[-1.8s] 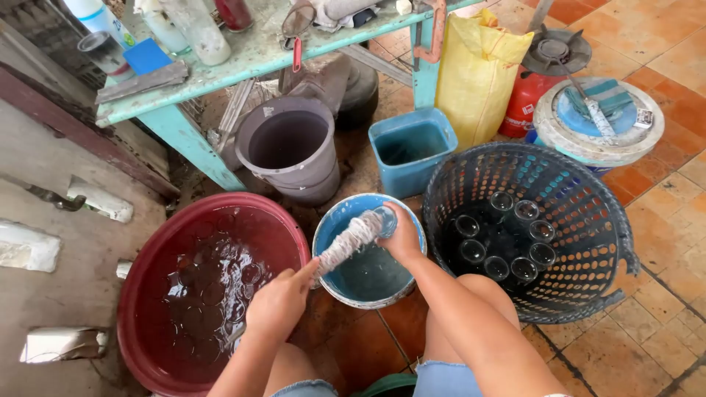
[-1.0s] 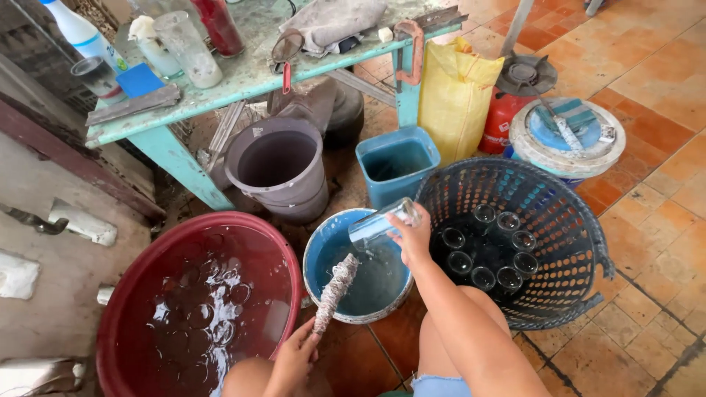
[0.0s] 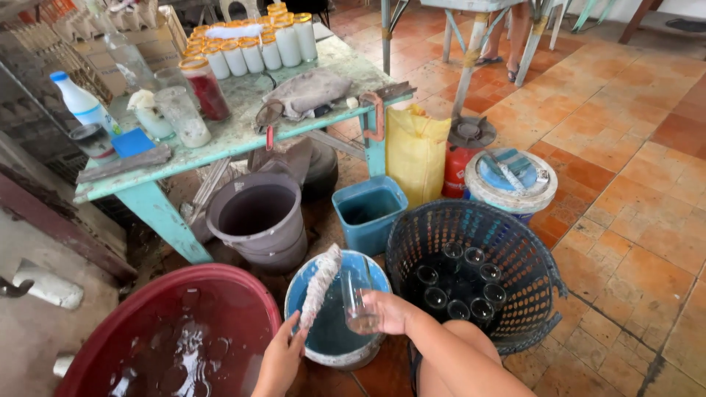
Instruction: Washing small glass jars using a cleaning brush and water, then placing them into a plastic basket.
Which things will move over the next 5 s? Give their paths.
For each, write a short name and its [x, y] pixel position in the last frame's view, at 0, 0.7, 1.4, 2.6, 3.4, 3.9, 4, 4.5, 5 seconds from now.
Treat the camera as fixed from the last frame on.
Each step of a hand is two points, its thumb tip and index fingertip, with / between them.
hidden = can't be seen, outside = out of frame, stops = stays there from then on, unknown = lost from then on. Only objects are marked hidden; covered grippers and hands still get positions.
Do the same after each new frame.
white cloth-wrapped cleaning brush: [314, 296] [320, 314] [340, 314] [320, 291] [314, 309] [317, 303] [327, 308] [335, 293] [310, 299]
clear glass jar: [360, 300] [358, 274] [357, 274] [347, 290] [351, 273] stops
left hand: [302, 330]/[298, 314] [312, 334]/[310, 320] [321, 359]/[326, 328] [309, 325]/[310, 300] [310, 316]/[312, 312] [305, 334]/[303, 316] [308, 348]/[312, 323] [318, 336]/[319, 311] [297, 326]/[306, 309]
right hand: [361, 301]/[350, 292] [360, 264]/[348, 282] [363, 261]/[362, 268] [351, 268]/[345, 274] [360, 267]/[345, 268] [361, 257]/[348, 269] stops

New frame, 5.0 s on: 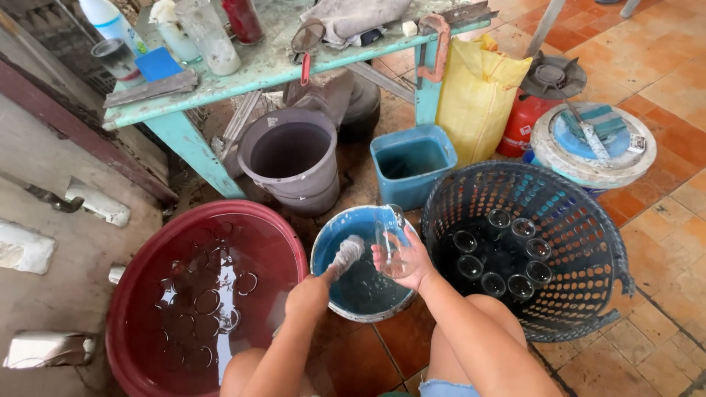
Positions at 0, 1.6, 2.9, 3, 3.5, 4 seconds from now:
white cloth-wrapped cleaning brush: [342, 259] [319, 280] [355, 277] [357, 277] [343, 256] [336, 260]
clear glass jar: [394, 240] [391, 252] [387, 240] [385, 241] [383, 231] [383, 237]
left hand: [326, 284]/[337, 268] [294, 307]/[309, 287] unknown
right hand: [407, 225]/[386, 233] [402, 229]/[388, 242] [388, 229]/[381, 237] [385, 229]/[375, 241] [393, 223]/[379, 226] [391, 221]/[379, 229]

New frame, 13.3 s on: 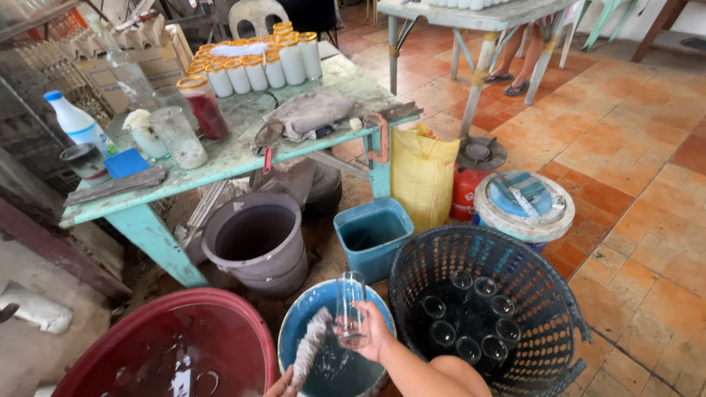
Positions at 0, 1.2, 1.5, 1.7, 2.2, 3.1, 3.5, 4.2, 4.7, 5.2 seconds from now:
white cloth-wrapped cleaning brush: [307, 353] [325, 369] [305, 319] [300, 329] [301, 344] [305, 319] [311, 365] [301, 334] [312, 341] [317, 365]
clear glass jar: [352, 309] [349, 313] [342, 321] [344, 307] [345, 307] [339, 333] [339, 307] [340, 320] [339, 328] [346, 314]
left hand: [297, 387]/[298, 363] outside/[308, 384] [290, 362]/[292, 334] [280, 360]/[289, 336] [290, 380]/[289, 358] [294, 359]/[294, 334] [311, 364]/[286, 393] [287, 373]/[288, 348] [291, 389]/[299, 357] outside/[298, 395]
right hand: [357, 303]/[350, 302] [360, 295]/[352, 303] [349, 300]/[339, 308] [354, 296]/[342, 304] [354, 299]/[346, 298] [339, 313]/[340, 317] [346, 299]/[331, 305] [344, 303]/[339, 311] [342, 311]/[327, 339] [345, 303]/[337, 310]

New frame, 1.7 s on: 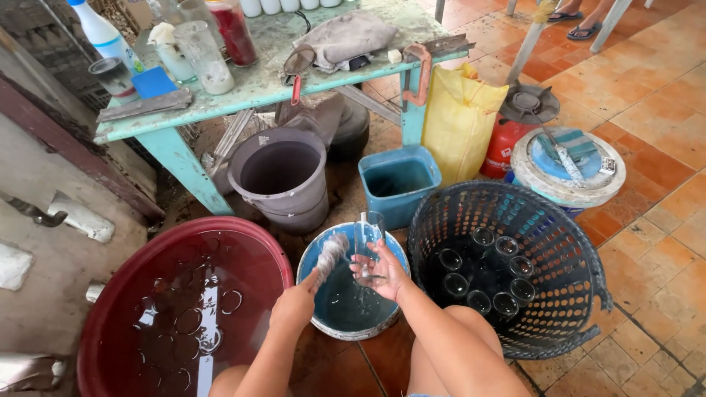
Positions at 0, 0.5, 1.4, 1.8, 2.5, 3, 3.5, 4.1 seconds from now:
white cloth-wrapped cleaning brush: [327, 262] [326, 276] [332, 254] [331, 296] [328, 267] [338, 275] [341, 296] [320, 285]
clear glass jar: [370, 248] [369, 248] [362, 271] [364, 248] [364, 260] [362, 266] [371, 254] [366, 258]
left hand: [307, 287]/[315, 268] [314, 305]/[314, 287] [319, 288]/[320, 266] [332, 294]/[307, 316] [314, 299]/[315, 278] [316, 313]/[325, 287] [319, 343]/[322, 319] [304, 324]/[306, 302]
right hand: [380, 239]/[367, 245] [380, 241]/[371, 240] [364, 253]/[363, 257] [372, 241]/[356, 245] [370, 244]/[364, 251] [367, 251]/[350, 275] [371, 244]/[362, 250] [376, 242]/[360, 249]

